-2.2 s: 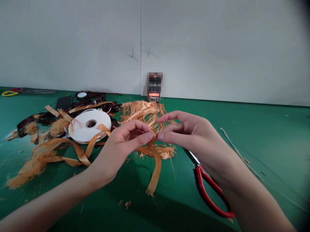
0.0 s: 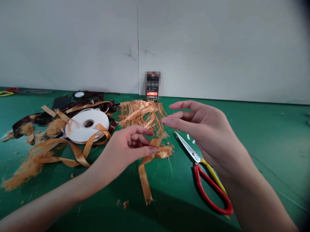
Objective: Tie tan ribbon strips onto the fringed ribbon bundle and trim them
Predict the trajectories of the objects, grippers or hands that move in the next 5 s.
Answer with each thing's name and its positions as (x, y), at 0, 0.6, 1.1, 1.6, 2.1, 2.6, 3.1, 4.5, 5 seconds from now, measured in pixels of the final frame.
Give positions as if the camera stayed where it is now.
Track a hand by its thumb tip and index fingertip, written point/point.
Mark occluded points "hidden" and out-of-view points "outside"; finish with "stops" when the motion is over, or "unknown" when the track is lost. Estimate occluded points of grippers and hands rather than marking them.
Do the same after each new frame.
short tan ribbon strip: (142, 168) (148, 167) (156, 166) (148, 168) (148, 168) (137, 165) (142, 164) (165, 162) (147, 150)
left hand: (160, 146)/(152, 136) (159, 140)/(154, 133) (156, 133)/(151, 139) (154, 130)/(152, 132) (151, 128)/(149, 133) (157, 140)/(151, 131) (159, 141)/(152, 133) (167, 152)/(159, 138) (155, 158)/(149, 152)
right hand: (164, 119)/(168, 110) (160, 132)/(161, 117) (156, 138)/(158, 122) (156, 137)/(159, 125) (157, 141)/(160, 124) (163, 127)/(166, 118) (162, 127)/(167, 118) (169, 125)/(186, 115) (169, 143)/(175, 129)

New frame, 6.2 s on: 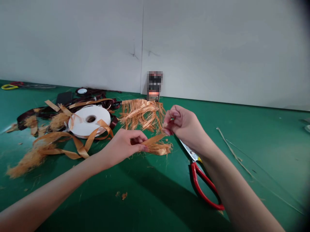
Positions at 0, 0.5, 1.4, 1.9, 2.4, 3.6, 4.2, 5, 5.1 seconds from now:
short tan ribbon strip: (148, 142) (154, 140) (152, 133) (134, 146) (137, 145) (153, 142) (154, 143) stops
left hand: (149, 148)/(146, 147) (155, 145)/(159, 138) (154, 137)/(154, 131) (152, 138)/(152, 132) (158, 131)/(153, 136) (157, 122)/(153, 125) (154, 118)/(150, 119) (154, 120)/(148, 122) (156, 122)/(150, 121)
right hand: (170, 129)/(178, 119) (156, 138)/(156, 125) (157, 130)/(162, 121) (155, 130)/(161, 117) (150, 136)/(156, 115) (153, 129)/(164, 113) (155, 125)/(166, 114) (160, 116)/(171, 114) (161, 115)/(171, 113)

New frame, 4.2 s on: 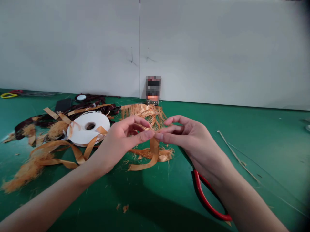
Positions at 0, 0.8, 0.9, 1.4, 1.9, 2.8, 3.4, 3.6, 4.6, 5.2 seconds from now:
short tan ribbon strip: (155, 156) (156, 156) (157, 155) (157, 160) (156, 160) (157, 160) (155, 160) (157, 161) (150, 161) (152, 155)
left hand: (154, 130)/(150, 130) (154, 132)/(148, 134) (156, 134)/(150, 133) (159, 139)/(152, 130) (159, 139)/(152, 131) (158, 138)/(152, 132) (156, 131)/(152, 136) (160, 138)/(154, 131) (159, 140)/(151, 135) (159, 132)/(156, 134)
right hand: (155, 137)/(166, 125) (160, 128)/(171, 124) (161, 126)/(171, 123) (164, 125)/(173, 119) (166, 120)/(176, 116) (159, 133)/(169, 121) (160, 135)/(167, 125) (160, 132)/(168, 124) (177, 118)/(187, 114) (158, 135)/(164, 125)

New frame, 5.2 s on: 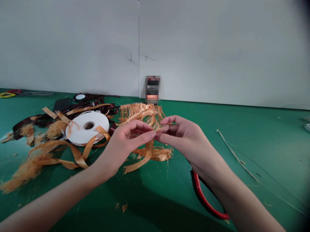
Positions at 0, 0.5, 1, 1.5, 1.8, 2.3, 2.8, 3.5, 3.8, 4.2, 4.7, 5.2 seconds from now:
short tan ribbon strip: (148, 155) (151, 156) (147, 156) (143, 156) (145, 157) (148, 156) (148, 156) (155, 156) (155, 156) (156, 157) (148, 156) (147, 157)
left hand: (156, 132)/(153, 133) (155, 132)/(151, 131) (155, 137)/(151, 131) (155, 138)/(149, 130) (154, 136)/(148, 129) (152, 133)/(148, 137) (150, 128)/(146, 133) (148, 130)/(149, 135) (151, 135)/(149, 138) (144, 124)/(142, 126) (152, 137)/(149, 140) (153, 140)/(148, 147)
right hand: (155, 135)/(161, 125) (154, 136)/(164, 126) (157, 128)/(163, 123) (158, 129)/(165, 119) (154, 133)/(162, 120) (156, 138)/(162, 124) (149, 137)/(157, 125) (152, 138)/(158, 127) (152, 139)/(156, 129) (155, 139)/(158, 128) (153, 135)/(158, 124) (153, 135)/(161, 123)

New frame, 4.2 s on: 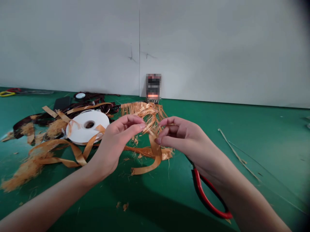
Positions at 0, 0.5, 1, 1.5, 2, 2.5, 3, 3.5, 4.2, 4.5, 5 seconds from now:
short tan ribbon strip: (158, 157) (150, 156) (149, 157) (143, 158) (144, 159) (144, 159) (141, 160) (147, 160) stops
left hand: (146, 124)/(144, 125) (155, 136)/(151, 140) (155, 140)/(150, 146) (152, 140)/(144, 145) (154, 142)/(149, 147) (153, 143)/(146, 147) (152, 144)/(145, 148) (155, 140)/(149, 144) (157, 141)/(152, 146) (157, 144)/(148, 149) (155, 146)/(145, 150)
right hand: (157, 138)/(160, 127) (155, 135)/(160, 124) (156, 134)/(163, 122) (167, 122)/(173, 115) (159, 136)/(163, 125) (162, 133)/(165, 124) (163, 126)/(174, 116) (157, 134)/(162, 122) (156, 138)/(160, 124) (159, 134)/(163, 121) (163, 124)/(169, 117)

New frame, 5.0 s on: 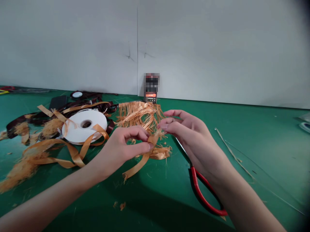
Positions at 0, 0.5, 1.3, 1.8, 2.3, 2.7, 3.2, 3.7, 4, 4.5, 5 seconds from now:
short tan ribbon strip: (145, 159) (146, 159) (148, 160) (154, 159) (156, 157) (156, 155) (173, 158) (169, 158) (170, 156) (171, 157) (155, 159)
left hand: (153, 144)/(142, 148) (154, 146)/(145, 151) (154, 142)/(145, 147) (152, 134)/(150, 138) (153, 134)/(152, 138) (154, 132)/(153, 139) (147, 126)/(153, 131) (151, 133)/(151, 142) (145, 123)/(145, 133) (150, 125)/(149, 131) (156, 136)/(154, 140)
right hand: (161, 122)/(166, 115) (154, 128)/(163, 119) (157, 126)/(163, 118) (156, 137)/(161, 122) (155, 140)/(159, 124) (152, 141)/(157, 127) (156, 139)/(159, 127) (153, 143)/(160, 133) (154, 141)/(160, 131) (152, 143)/(160, 130) (152, 129)/(156, 135)

